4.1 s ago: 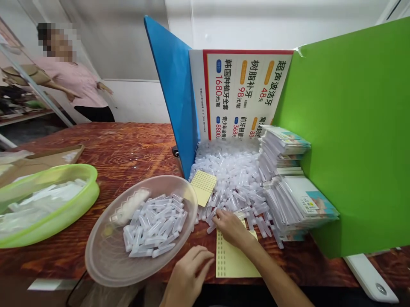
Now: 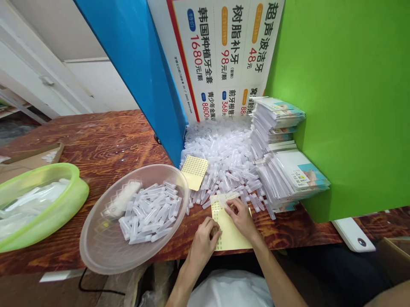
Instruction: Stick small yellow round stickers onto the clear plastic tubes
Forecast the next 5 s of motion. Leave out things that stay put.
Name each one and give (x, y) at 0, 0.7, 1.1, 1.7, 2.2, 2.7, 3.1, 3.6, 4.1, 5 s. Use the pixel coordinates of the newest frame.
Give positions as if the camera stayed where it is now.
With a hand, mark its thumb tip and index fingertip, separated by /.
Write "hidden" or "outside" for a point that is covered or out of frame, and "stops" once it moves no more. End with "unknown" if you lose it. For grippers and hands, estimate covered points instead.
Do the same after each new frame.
clear plastic tube: (224, 204) (229, 205) (235, 202) (234, 201) (233, 203) (234, 204) (219, 207) (166, 235) hidden hidden
left hand: (218, 230)/(220, 232) (217, 222)/(217, 227) (227, 205)/(226, 210) (229, 204)/(228, 210) (231, 208)/(228, 204) (233, 205)/(231, 206) (217, 215)/(218, 207) (178, 227)/(180, 221) (221, 232)/(223, 233) (218, 231)/(221, 234)
right hand: (227, 207)/(225, 206) (231, 204)/(232, 193) (237, 201)/(240, 195) (237, 200)/(239, 195) (238, 200)/(239, 195) (240, 201)/(242, 196) (236, 204)/(234, 200) unknown

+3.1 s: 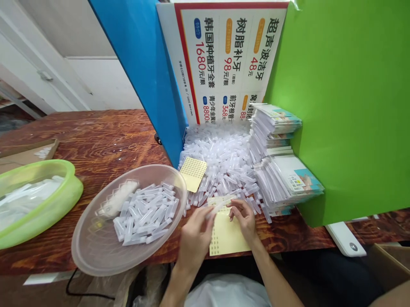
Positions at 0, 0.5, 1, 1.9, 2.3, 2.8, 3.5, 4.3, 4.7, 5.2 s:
clear plastic tube: (217, 209) (162, 236) hidden hidden hidden hidden hidden hidden hidden hidden
left hand: (214, 217)/(216, 209) (175, 228)/(177, 223) (217, 235)/(219, 236) (213, 234)/(217, 237) (215, 235)/(218, 238) (215, 231)/(218, 235) (215, 231)/(218, 235) (221, 214)/(219, 219) (222, 214)/(220, 218) (220, 211)/(220, 213)

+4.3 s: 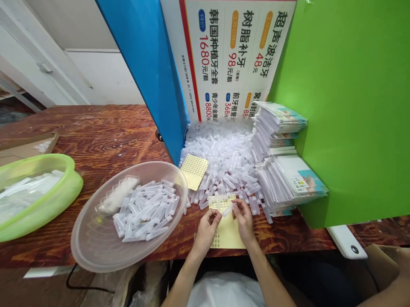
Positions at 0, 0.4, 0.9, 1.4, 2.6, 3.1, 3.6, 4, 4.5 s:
clear plastic tube: (227, 210) (227, 210) (226, 208) (228, 209) (134, 225) (137, 236) stops
clear plastic tube: hidden hidden hidden hidden hidden (246, 203) (227, 209) stops
left hand: (223, 213)/(220, 218) (223, 213)/(221, 217) (221, 210)/(221, 212) (228, 214)/(226, 211) (136, 216)/(135, 209) (220, 241)/(222, 237) (221, 238)/(223, 241) (220, 234)/(223, 238) (218, 236)/(221, 238)
right hand: (235, 205)/(233, 202) (234, 205)/(232, 203) (235, 203)/(234, 203) (237, 204)/(234, 206) (248, 201)/(247, 199) (245, 203)/(243, 197) (227, 211)/(226, 207) stops

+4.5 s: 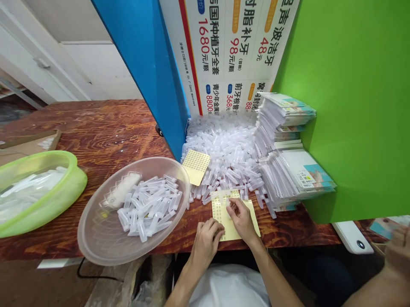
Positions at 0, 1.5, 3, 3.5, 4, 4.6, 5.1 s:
clear plastic tube: (229, 204) (233, 204) (234, 202) (236, 208) (233, 208) (143, 222) hidden
left hand: (221, 230)/(224, 232) (224, 210)/(224, 214) (226, 203)/(224, 196) (239, 216)/(235, 207) (230, 207)/(234, 205) (153, 213)/(154, 206) (224, 232)/(225, 233)
right hand: (228, 206)/(227, 202) (236, 202)/(236, 195) (245, 197)/(244, 198) (241, 199)/(239, 201) (242, 200)/(238, 203) (240, 199)/(240, 196) (243, 199)/(243, 197)

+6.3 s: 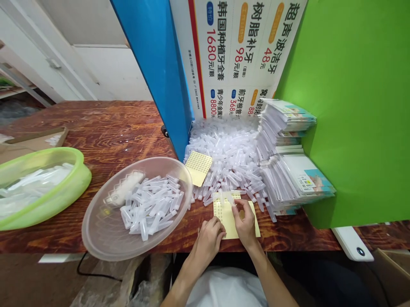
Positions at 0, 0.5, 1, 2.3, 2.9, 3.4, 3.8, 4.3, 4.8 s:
clear plastic tube: (232, 201) (227, 208) (225, 212) (216, 221) hidden hidden hidden hidden hidden
left hand: (221, 231)/(225, 235) (220, 227)/(221, 233) (222, 209)/(221, 214) (218, 221)/(215, 224) (202, 229)/(206, 229) (223, 237)/(225, 241) (221, 235)/(225, 242) stops
right hand: (235, 207)/(234, 202) (231, 212)/(228, 208) (229, 215)/(225, 213) (223, 225)/(215, 221) (226, 200)/(224, 195) (230, 206)/(230, 204) stops

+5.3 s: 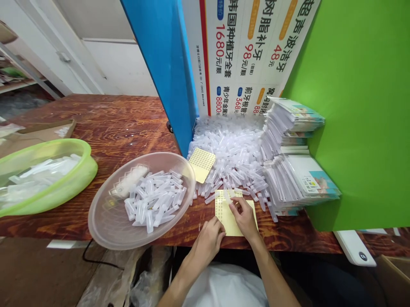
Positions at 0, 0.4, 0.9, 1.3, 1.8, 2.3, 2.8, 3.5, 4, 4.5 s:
clear plastic tube: (228, 199) (228, 206) (224, 209) (224, 210) (225, 210) (224, 210) (224, 210) (223, 210) (224, 210) (166, 184)
left hand: (221, 232)/(224, 235) (217, 223)/(217, 228) (223, 209)/(222, 212) (223, 209)/(223, 212) (223, 209)/(222, 213) (223, 208)/(222, 213) (221, 208)/(221, 213) (223, 209)/(222, 207) (225, 206)/(226, 213) (165, 195)/(162, 188)
right hand: (231, 204)/(230, 200) (232, 208)/(226, 205) (228, 211)/(222, 208) (228, 212)/(222, 208) (229, 212)/(222, 208) (228, 211)/(221, 208) (228, 211)/(221, 208) (228, 211)/(221, 207) (230, 212)/(222, 210) (230, 194)/(229, 191)

